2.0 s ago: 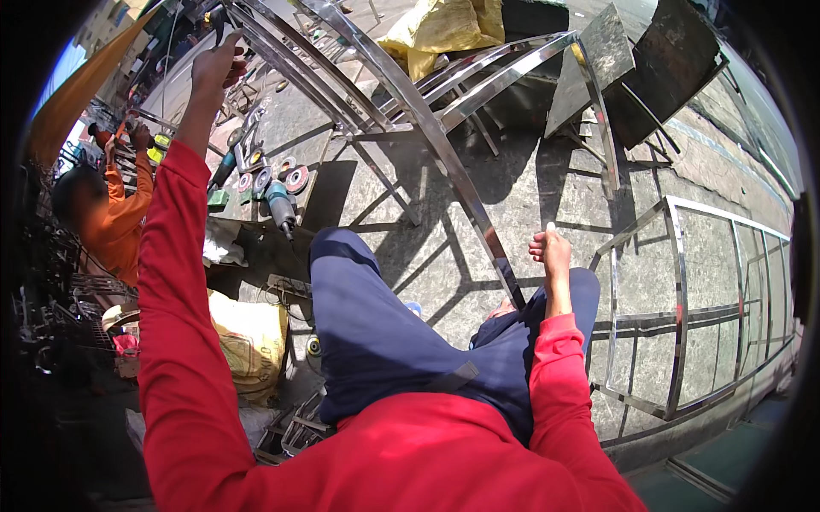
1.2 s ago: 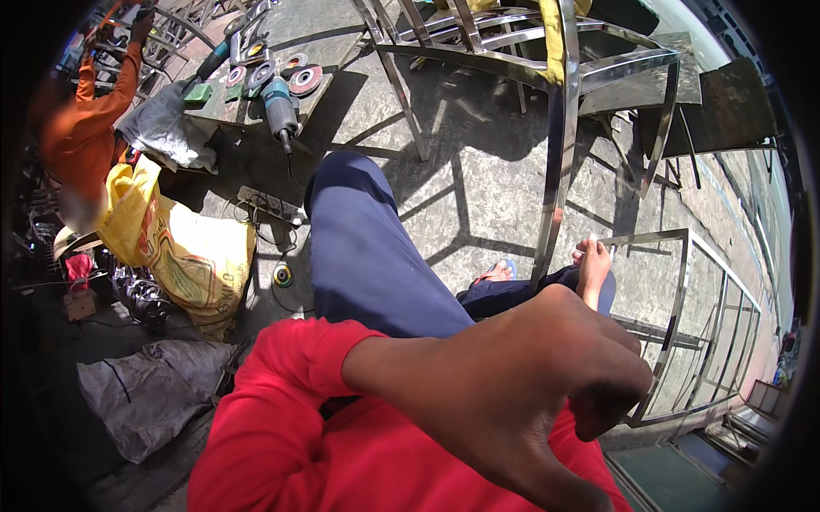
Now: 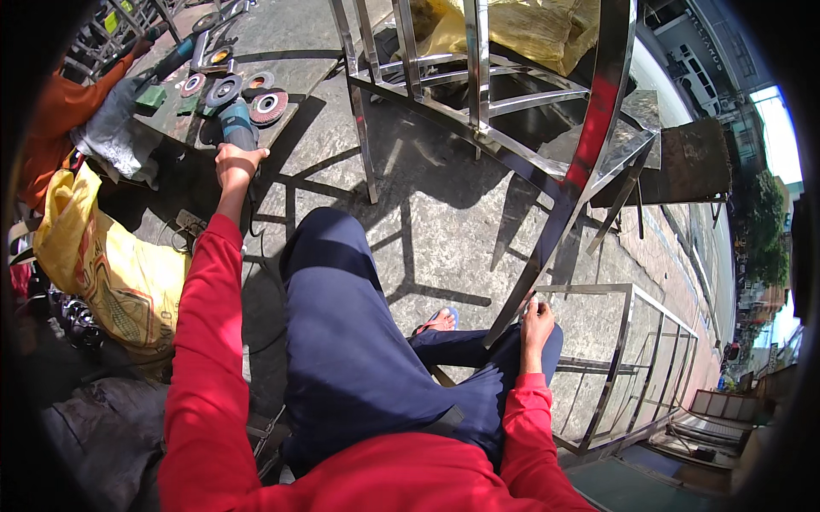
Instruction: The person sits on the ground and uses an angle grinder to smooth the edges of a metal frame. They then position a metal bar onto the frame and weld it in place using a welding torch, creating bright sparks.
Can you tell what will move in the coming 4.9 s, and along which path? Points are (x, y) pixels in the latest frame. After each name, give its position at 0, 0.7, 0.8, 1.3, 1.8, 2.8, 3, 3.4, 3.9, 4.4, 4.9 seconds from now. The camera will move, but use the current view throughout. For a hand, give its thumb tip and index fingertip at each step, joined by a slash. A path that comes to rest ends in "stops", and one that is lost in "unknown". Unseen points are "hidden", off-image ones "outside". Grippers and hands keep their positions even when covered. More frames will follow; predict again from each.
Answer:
teal and black angle grinder: (236, 122) (217, 164) (216, 182) (451, 311) (598, 363) (559, 337) (559, 336) (569, 346) (562, 349) (560, 344) (548, 323)
left hand: (263, 151)/(228, 151) (237, 199)/(236, 204) (241, 235)/(241, 234) (432, 412)/(424, 354) (524, 417)/(510, 384) (478, 402)/(492, 371) (481, 400)/(497, 377) (492, 403)/(506, 382) (483, 403)/(502, 382) (492, 414)/(511, 353) (498, 401)/(501, 332)
right hand: (534, 298)/(531, 308) (542, 297)/(544, 298) (510, 307)/(519, 303) (481, 332)/(403, 324) (592, 374)/(570, 343) (548, 348)/(547, 329) (546, 343)/(547, 324) (554, 343)/(552, 328) (547, 348)/(550, 328) (537, 332)/(546, 322) (526, 334)/(538, 322)

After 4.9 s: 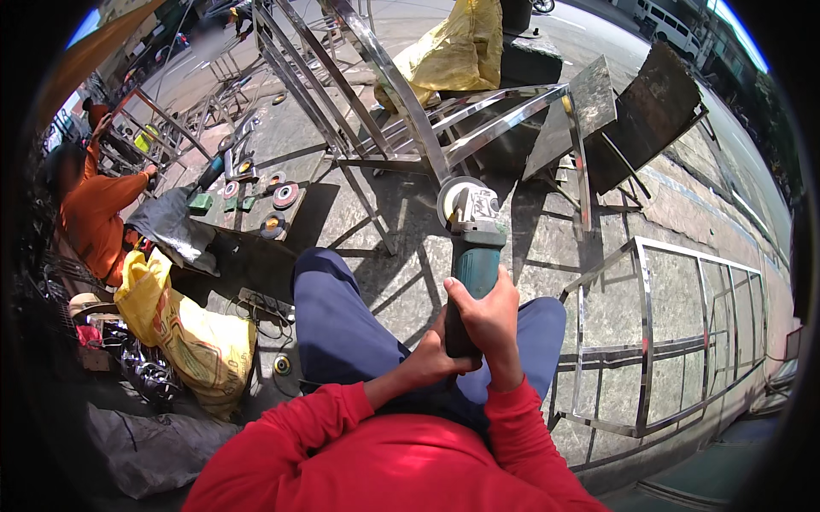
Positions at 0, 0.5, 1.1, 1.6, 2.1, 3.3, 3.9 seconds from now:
teal and black angle grinder: (474, 269) (472, 259) (474, 255) (475, 245) stops
left hand: (474, 362)/(464, 301) (478, 354)/(468, 309) (486, 355)/(473, 298) (490, 347)/(480, 302) (491, 348)/(483, 304) (485, 343)/(480, 299) (485, 343)/(483, 304)
right hand: (452, 280)/(476, 275) (451, 267)/(475, 261) (452, 262)/(478, 259) (457, 257)/(477, 250) (459, 257)/(483, 252) (456, 255)/(483, 253) (453, 254)/(488, 252)

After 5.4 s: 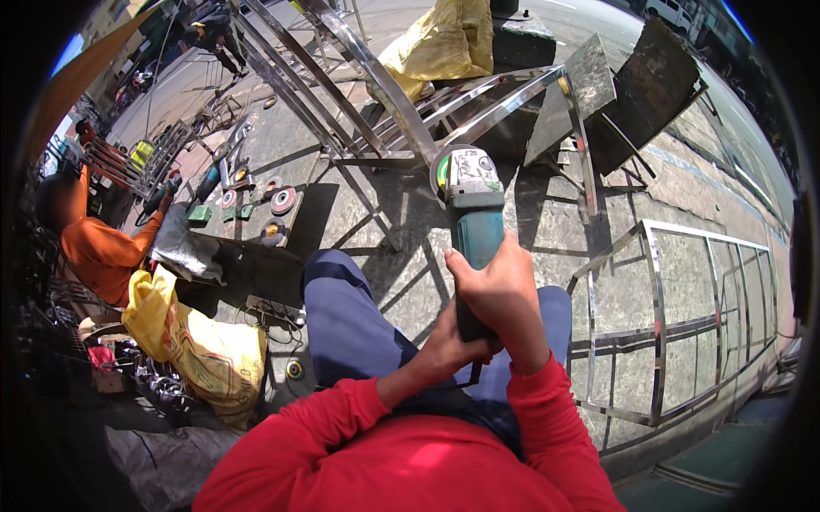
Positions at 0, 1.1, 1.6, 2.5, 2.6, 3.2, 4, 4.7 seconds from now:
teal and black angle grinder: (478, 238) (476, 235) (473, 233) (475, 232) (475, 233) (473, 232) (479, 237) (483, 257)
right hand: (453, 254)/(492, 249) (452, 249)/(492, 247) (452, 249)/(491, 249) (453, 246)/(493, 247) (454, 247)/(493, 247) (454, 249)/(493, 248) (452, 248)/(490, 247) (461, 271)/(492, 267)

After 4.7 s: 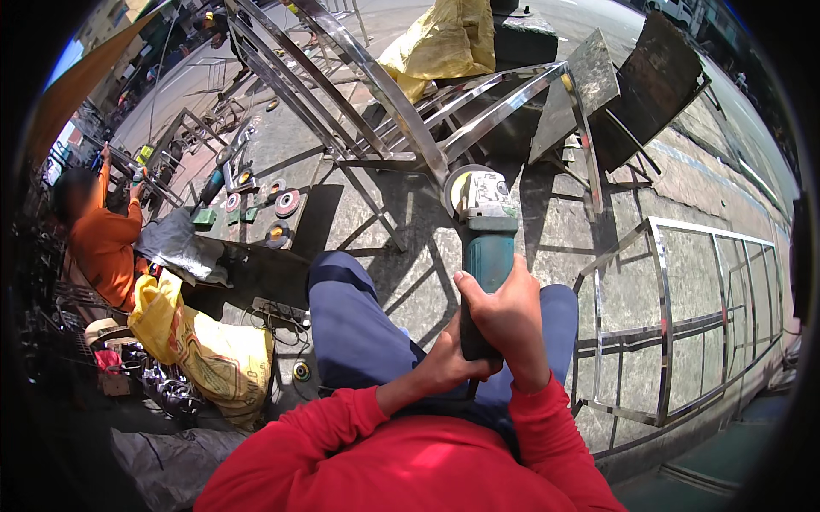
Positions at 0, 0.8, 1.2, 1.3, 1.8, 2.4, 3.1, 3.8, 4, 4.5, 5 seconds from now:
teal and black angle grinder: (487, 259) (483, 248) (486, 239) (482, 234) (488, 232) (487, 226) (484, 221) (486, 219) (477, 216) (486, 224) (482, 219)
left hand: (497, 363)/(491, 312) (496, 351)/(486, 303) (500, 347)/(486, 298) (502, 344)/(488, 289) (505, 341)/(491, 290) (507, 336)/(494, 296) (506, 334)/(496, 290) (504, 328)/(496, 280) (502, 327)/(493, 278) (503, 331)/(496, 284) (506, 332)/(496, 285)
right hand: (465, 273)/(496, 268) (462, 264)/(489, 258) (464, 254)/(493, 250) (464, 250)/(495, 247) (465, 243)/(494, 241) (465, 238)/(499, 240) (462, 237)/(503, 237) (464, 232)/(504, 228) (459, 233)/(500, 230) (464, 234)/(503, 235) (464, 236)/(502, 235)

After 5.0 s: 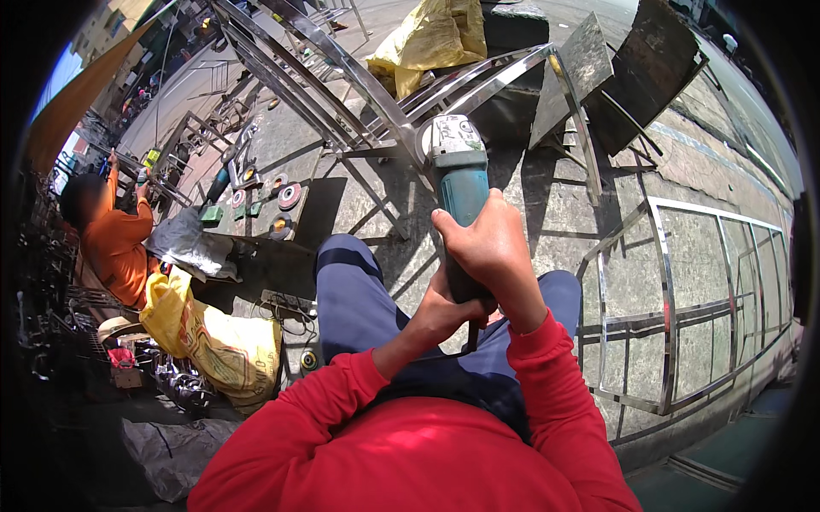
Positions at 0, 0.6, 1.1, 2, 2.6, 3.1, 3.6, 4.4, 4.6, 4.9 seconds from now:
left hand: (490, 310)/(481, 264) (491, 308)/(482, 268) (491, 313)/(481, 269) (493, 317)/(480, 262) (499, 289)/(491, 253) stops

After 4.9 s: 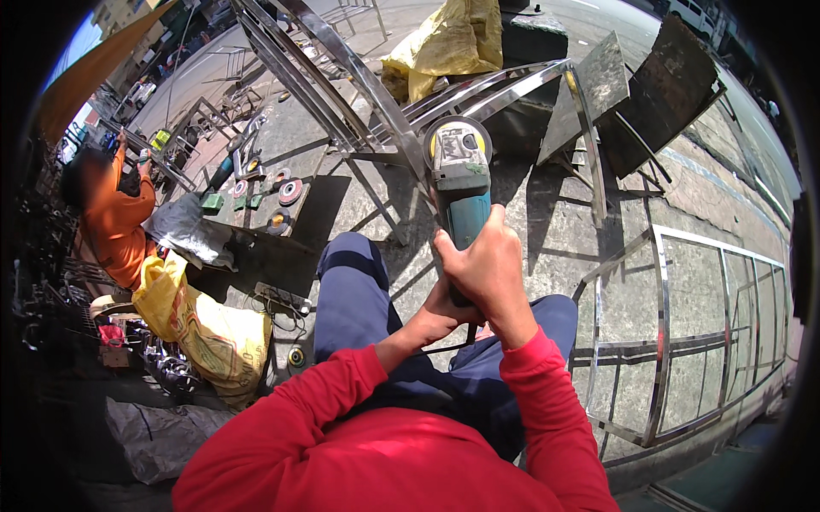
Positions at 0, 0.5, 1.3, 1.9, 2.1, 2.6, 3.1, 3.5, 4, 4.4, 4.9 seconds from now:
teal and black angle grinder: (466, 211) (465, 212) (467, 212) (467, 216) (473, 217) (464, 220) (460, 219) (461, 223) (461, 231) (459, 228) (463, 238)
left hand: (488, 312)/(483, 273) (491, 313)/(485, 273) (485, 316)/(479, 273) (484, 323)/(480, 281) (486, 324)/(485, 286) (482, 316)/(478, 277) (484, 316)/(479, 277) (484, 323)/(477, 279) (483, 341)/(468, 281) (487, 340)/(472, 291) (486, 343)/(474, 301)
right hand: (442, 233)/(485, 224) (442, 235)/(485, 225) (441, 234)/(484, 226) (441, 239)/(484, 232) (449, 237)/(490, 233) (439, 239)/(481, 228) (437, 243)/(476, 231) (439, 242)/(481, 234) (438, 250)/(479, 245) stops

